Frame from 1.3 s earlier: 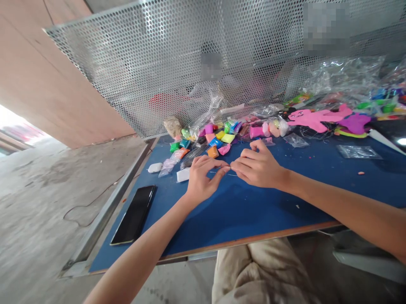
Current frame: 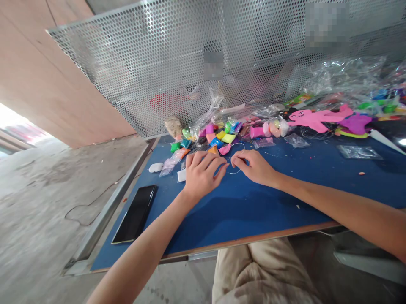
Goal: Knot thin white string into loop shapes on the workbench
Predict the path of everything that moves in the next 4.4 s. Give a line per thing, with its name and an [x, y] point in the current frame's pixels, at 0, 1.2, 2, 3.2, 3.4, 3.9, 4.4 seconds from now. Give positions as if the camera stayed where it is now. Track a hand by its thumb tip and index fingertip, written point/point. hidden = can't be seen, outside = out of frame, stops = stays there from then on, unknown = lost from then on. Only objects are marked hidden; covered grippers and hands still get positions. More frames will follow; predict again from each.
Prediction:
left hand: [226, 167]/[225, 163] [226, 175]/[225, 180] [229, 167]/[221, 155] [229, 175]/[227, 174] [232, 175]/[227, 174] [230, 174]/[229, 170] [228, 163]/[228, 168]
right hand: [234, 160]/[235, 169] [233, 170]/[236, 175] [233, 163]/[234, 173] [236, 165]/[233, 168] [237, 163]/[232, 167] [235, 165]/[233, 167] [233, 165]/[234, 167]

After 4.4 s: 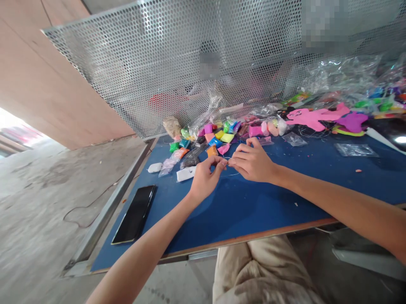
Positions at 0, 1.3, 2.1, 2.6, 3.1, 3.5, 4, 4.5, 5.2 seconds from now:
thin white string: [230, 169] [225, 175] [225, 171] [226, 170] [225, 168] [227, 167] [223, 163] [228, 164] [226, 168]
left hand: [226, 162]/[226, 167] [224, 167]/[225, 160] [222, 166]/[222, 165] [226, 168]/[225, 168] [223, 164]/[224, 160] [223, 162]/[226, 162] [196, 147]/[203, 145] [225, 166]/[227, 161] [223, 164]/[226, 164]
right hand: [232, 165]/[232, 166] [234, 167]/[242, 174] [232, 163]/[230, 171] [232, 164]/[230, 171] [229, 161]/[228, 171] [231, 162]/[229, 170] [237, 157]/[236, 164] [231, 164]/[231, 169] [229, 165]/[228, 165]

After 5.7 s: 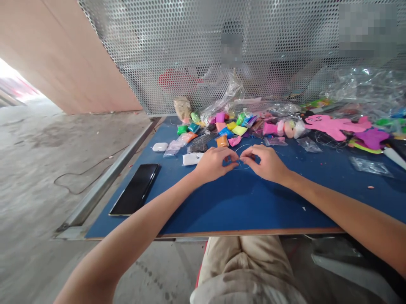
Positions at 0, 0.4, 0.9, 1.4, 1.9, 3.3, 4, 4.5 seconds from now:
left hand: [238, 164]/[237, 161] [238, 161]/[236, 154] [238, 165]/[235, 158] [241, 165]/[238, 159] [240, 165]/[237, 160] [242, 160]/[239, 158] [235, 160]/[244, 154] [234, 156]/[240, 152]

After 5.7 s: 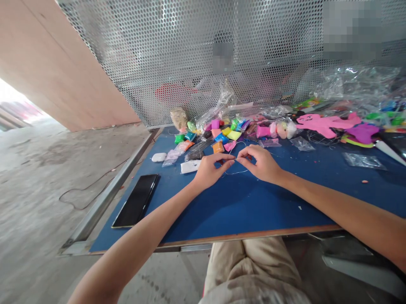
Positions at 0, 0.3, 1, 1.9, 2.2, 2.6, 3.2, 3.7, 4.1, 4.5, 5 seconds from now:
thin white string: [235, 163] [235, 164] [234, 166] [235, 163] [235, 165] [236, 164] [236, 168] [237, 168] [237, 181] [233, 176] [233, 169]
left hand: [234, 162]/[235, 159] [235, 162]/[234, 152] [235, 165]/[237, 165] [231, 167]/[237, 160] [236, 168]/[234, 156] [240, 170]/[235, 159] [237, 160]/[235, 167] [225, 152]/[235, 160] [242, 178]/[242, 160] [238, 167]/[231, 158] [232, 159]/[232, 160]
right hand: [239, 159]/[240, 160] [240, 159]/[240, 161] [239, 159]/[239, 163] [238, 158]/[237, 163] [238, 157]/[237, 161] [239, 158]/[239, 162] [238, 164]/[238, 164] [245, 156]/[248, 163] [241, 167]/[244, 174] [239, 162]/[240, 167] [241, 158]/[241, 163]

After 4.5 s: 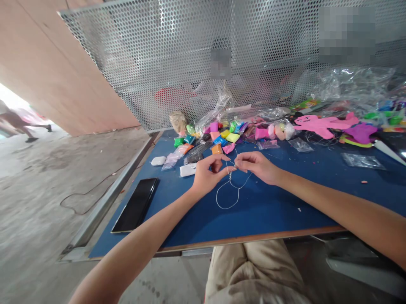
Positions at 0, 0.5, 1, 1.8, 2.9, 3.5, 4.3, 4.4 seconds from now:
thin white string: [231, 179] [231, 172] [233, 166] [235, 164] [235, 167] [230, 168] [238, 184] [237, 185]
left hand: [236, 170]/[229, 161] [229, 162]/[230, 163] [234, 165]/[233, 158] [236, 170]/[230, 157] [233, 164]/[227, 154] [232, 164]/[231, 157] [239, 181]/[239, 164] [239, 181]/[237, 166]
right hand: [237, 165]/[238, 170] [238, 161]/[239, 166] [239, 159]/[238, 166] [238, 156]/[240, 164] [239, 161]/[239, 164] [238, 160]/[238, 167] [240, 170]/[241, 175] [239, 170]/[240, 175]

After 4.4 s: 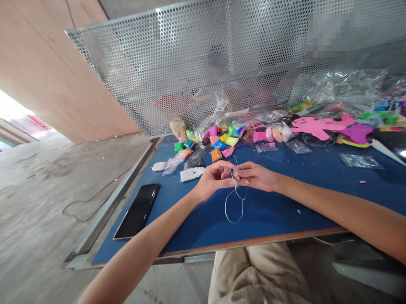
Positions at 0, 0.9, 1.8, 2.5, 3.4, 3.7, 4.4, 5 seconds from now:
thin white string: [235, 188] [232, 170] [234, 166] [234, 169] [233, 168] [232, 168] [233, 174] [229, 179]
left hand: [237, 184]/[235, 169] [232, 171]/[231, 174] [227, 169]/[231, 159] [230, 170]/[232, 166] [234, 174]/[232, 170] [235, 176]/[232, 168] [234, 170]/[231, 172] [228, 173]/[235, 163]
right hand: [237, 173]/[239, 178] [238, 164]/[237, 170] [238, 163]/[235, 167] [238, 170]/[234, 169] [238, 167]/[237, 170] [236, 168]/[234, 170] [237, 172]/[233, 173] [237, 172]/[239, 177]

